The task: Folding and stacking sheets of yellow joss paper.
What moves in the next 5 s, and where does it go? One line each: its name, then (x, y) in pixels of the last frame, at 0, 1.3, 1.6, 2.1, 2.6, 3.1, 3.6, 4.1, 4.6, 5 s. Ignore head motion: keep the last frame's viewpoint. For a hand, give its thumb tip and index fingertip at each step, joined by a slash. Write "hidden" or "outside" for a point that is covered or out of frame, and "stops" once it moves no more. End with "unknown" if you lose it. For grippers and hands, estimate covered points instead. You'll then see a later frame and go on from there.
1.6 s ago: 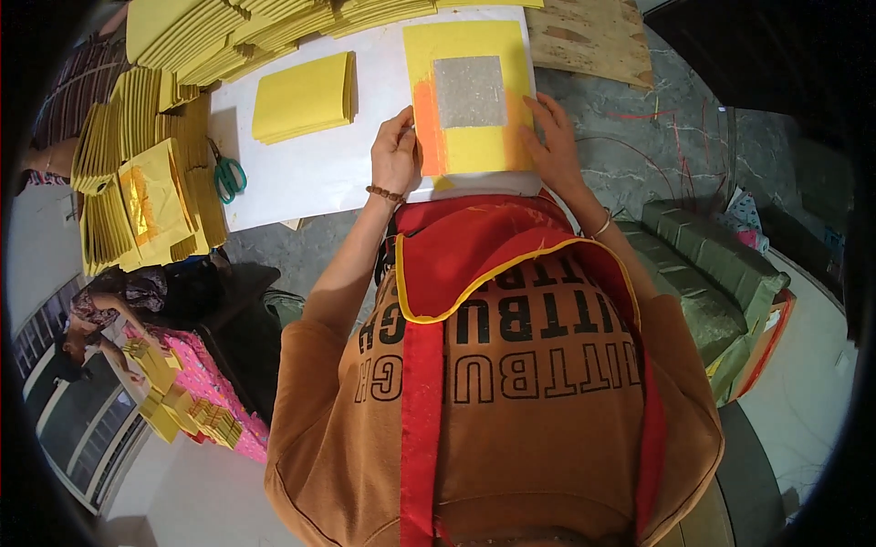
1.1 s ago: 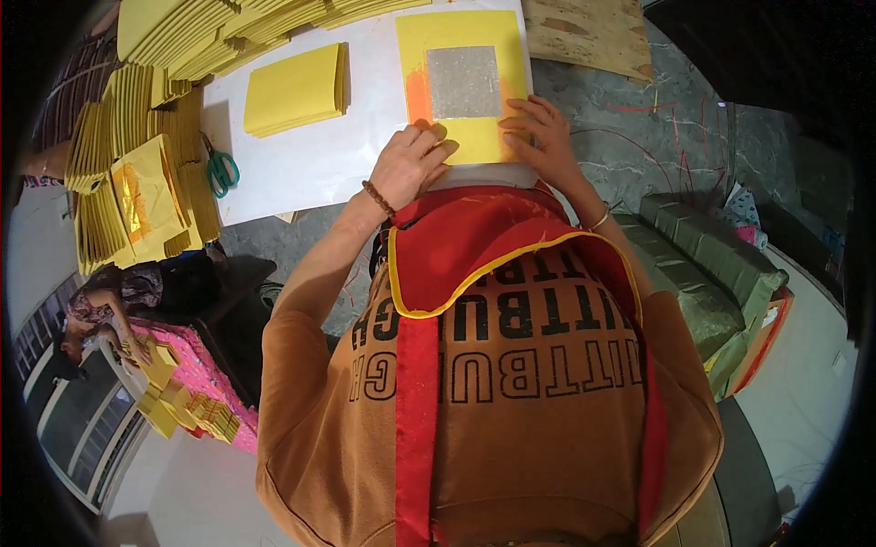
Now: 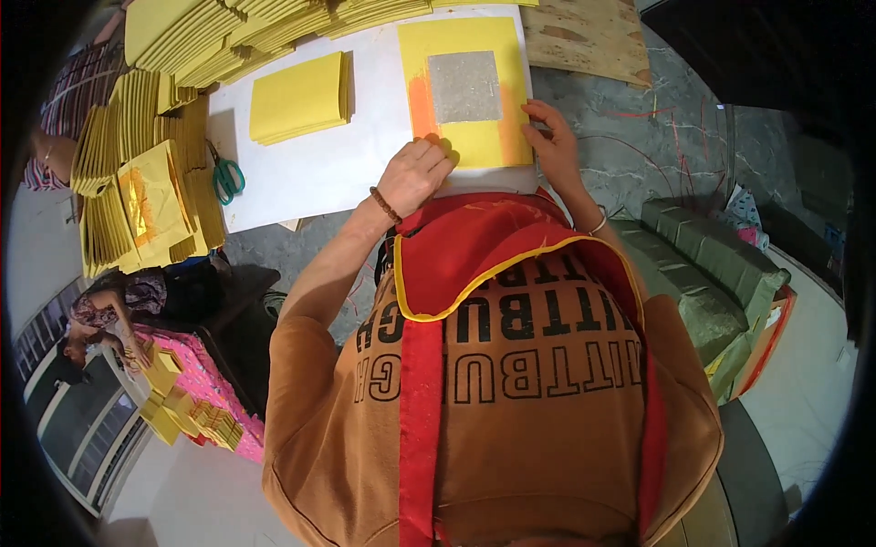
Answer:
left hand: (442, 171)/(451, 160) (436, 138)/(436, 136) (435, 145)/(436, 143) (432, 151)/(433, 151) (450, 167)/(460, 149) (457, 176)/(476, 152) (451, 174)/(471, 147) (448, 147)/(454, 138) (451, 146)/(458, 129) (423, 143)/(439, 119)
right hand: (525, 129)/(523, 109) (539, 118)/(515, 119) (538, 120)/(516, 118) (525, 150)/(515, 119) (524, 144)/(515, 118) (523, 134)/(514, 122) (522, 130)/(511, 118) (525, 127)/(517, 114) (512, 131)/(513, 112) (513, 134)/(511, 122)

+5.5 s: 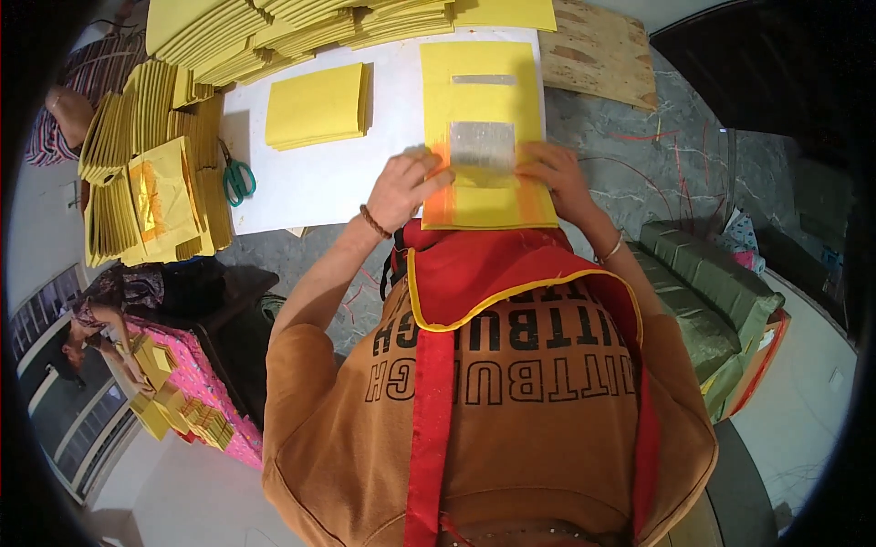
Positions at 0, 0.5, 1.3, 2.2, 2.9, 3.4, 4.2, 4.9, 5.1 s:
bunch of yellow joss paper with silver foil: (483, 153) (477, 127) (478, 129) (482, 127) (314, 100) (324, 107) (307, 103) stops
bunch of yellow joss paper with silver foil: (480, 71) (480, 71) (480, 71) (480, 71) (480, 71) (480, 71) (483, 117) (486, 108) (485, 108)
left hand: (428, 183)/(449, 169) (432, 138)/(431, 131) (432, 143)/(435, 122) (494, 168)/(509, 134) (305, 117)/(324, 88) (310, 143)/(335, 106) (464, 189)/(473, 151) (464, 161)/(461, 158) (464, 161)/(460, 161)
right hand: (527, 182)/(522, 168) (522, 146)/(525, 126) (521, 151)/(520, 139) (535, 157)/(529, 142) (530, 141)/(531, 125) (530, 143)/(529, 132) (534, 138)/(532, 128) stops

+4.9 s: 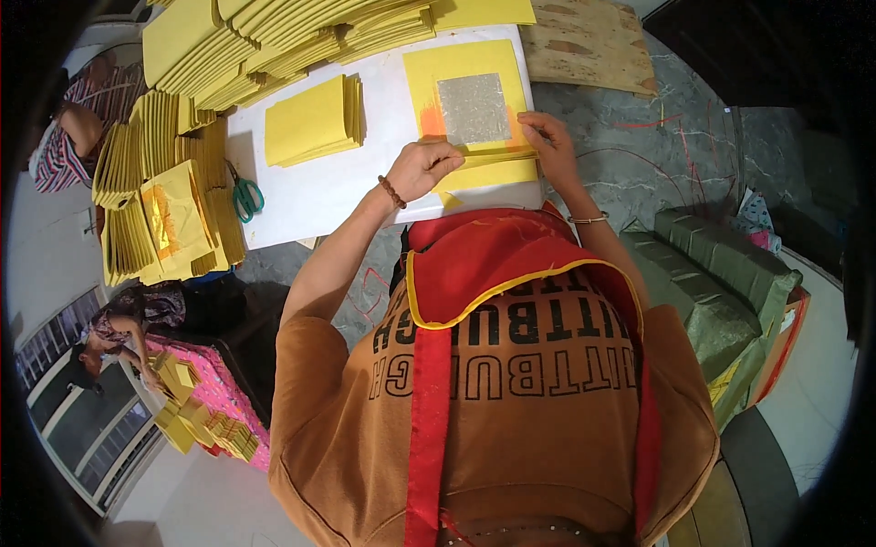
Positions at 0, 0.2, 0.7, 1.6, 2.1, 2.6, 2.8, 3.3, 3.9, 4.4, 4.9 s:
bunch of yellow joss paper with silver foil: (472, 107) (471, 107) (471, 106) (472, 134) (470, 127) (466, 128) (467, 127) (470, 127) (295, 120) (308, 123) (308, 124)
left hand: (457, 160)/(455, 159) (457, 161)/(455, 161) (452, 155)/(451, 156) (440, 174)/(439, 164) (432, 144)/(406, 112) (480, 171)/(470, 128) (490, 184)/(485, 138) (485, 154)/(491, 122) (295, 144)/(305, 116) (315, 156)/(322, 129) (323, 159)/(321, 125)
right hand: (526, 130)/(521, 121) (526, 128)/(521, 121) (523, 153)/(520, 136) (528, 163)/(524, 150) (520, 138)/(521, 112) (520, 138)/(522, 113) (519, 145)/(523, 114) (529, 145)/(533, 116) (542, 147)/(546, 122) (533, 155)/(536, 131) (530, 154)/(531, 132)

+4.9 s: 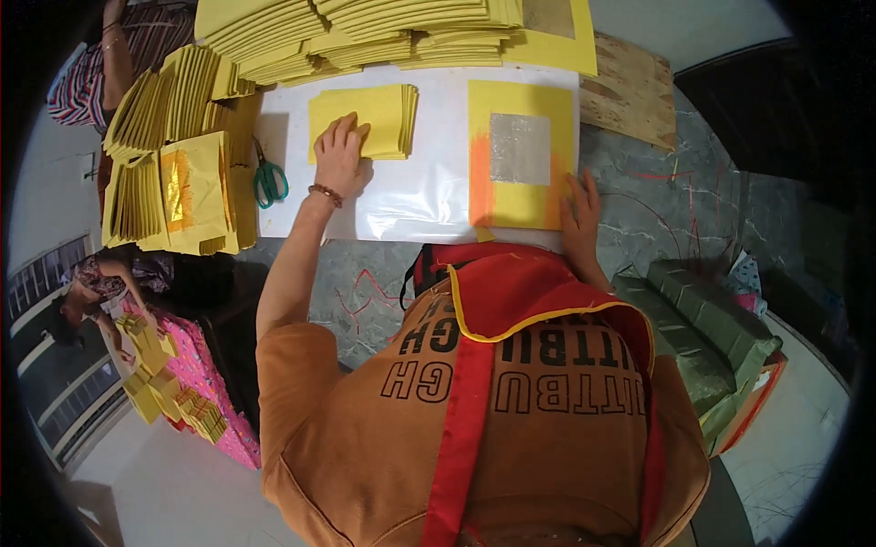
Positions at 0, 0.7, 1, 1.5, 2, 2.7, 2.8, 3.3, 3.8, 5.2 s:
left hand: (359, 159)/(366, 125) (494, 221)/(502, 198) (498, 211)/(499, 200) (503, 201)/(500, 199) (500, 187)/(498, 189) (497, 186)/(502, 190) (500, 188)/(505, 189) (504, 202)/(531, 179) (498, 225)/(521, 203) (500, 212)/(513, 199)
right hand: (564, 199)/(568, 178) (562, 192)/(556, 180) (576, 184)/(556, 178) unknown

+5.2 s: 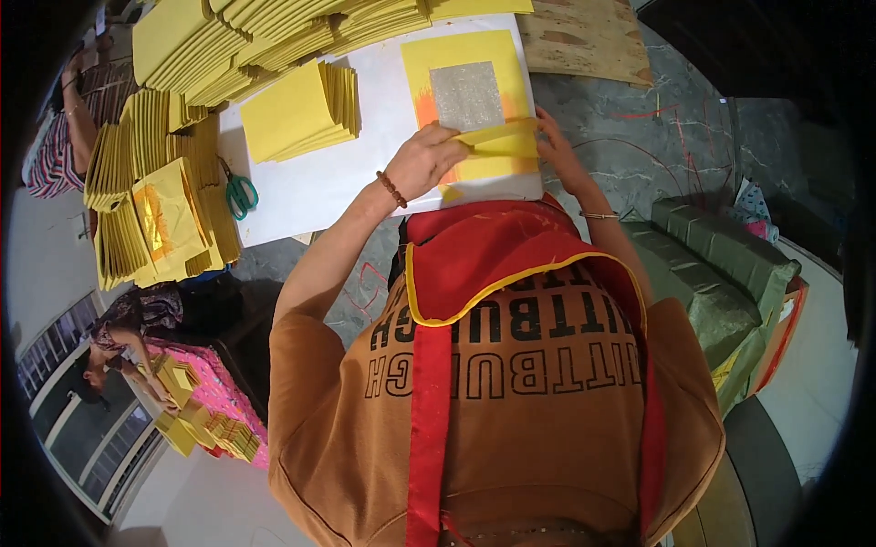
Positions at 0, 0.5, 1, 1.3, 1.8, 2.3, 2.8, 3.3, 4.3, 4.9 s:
bunch of yellow joss paper with silver foil: (467, 98) (469, 101) (470, 104) (472, 129) (474, 110) (466, 109) (464, 108) (467, 108) (292, 98) (304, 114)
left hand: (462, 168)/(472, 152) (453, 163)/(468, 140) (424, 139)/(440, 111) (428, 161)/(446, 140) (436, 119)/(428, 129) (432, 115)/(421, 113) (471, 129)/(479, 102) (488, 149)/(487, 108) (277, 118)/(294, 81) (316, 146)/(318, 112)
right hand: (524, 143)/(524, 122) (516, 147)/(519, 121) (517, 150)/(512, 130) (527, 172)/(522, 157) (512, 126)/(518, 104) (510, 115)/(518, 89) (506, 115)/(514, 97) (512, 128)/(519, 98) (552, 100)/(535, 92) (533, 118)/(532, 106)

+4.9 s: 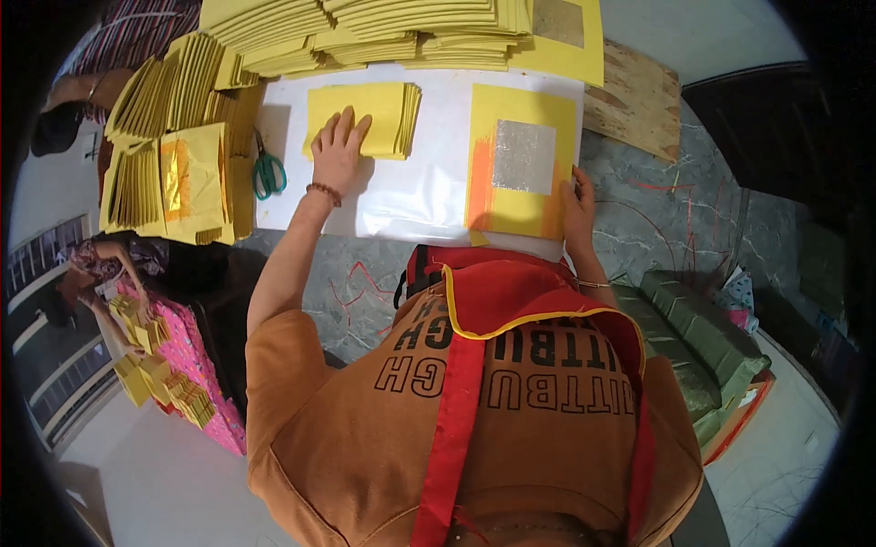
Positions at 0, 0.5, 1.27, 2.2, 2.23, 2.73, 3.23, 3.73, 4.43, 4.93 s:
left hand: (355, 150)/(367, 118) (356, 153)/(362, 114) (491, 232)/(510, 205) (487, 200)/(484, 199) (488, 199)/(484, 199) (486, 198)/(486, 196) (500, 221)/(501, 205) (498, 218)/(516, 211) (500, 225)/(511, 206) (499, 204)/(501, 198)
right hand: (566, 183)/(567, 170) (559, 179)/(568, 162) (544, 193)/(553, 175) (542, 224)/(551, 193) (542, 221)/(551, 192) (543, 210)/(552, 185) (542, 211)/(550, 188) (548, 207)/(553, 185) (567, 200)/(563, 182) (563, 213)/(564, 180)

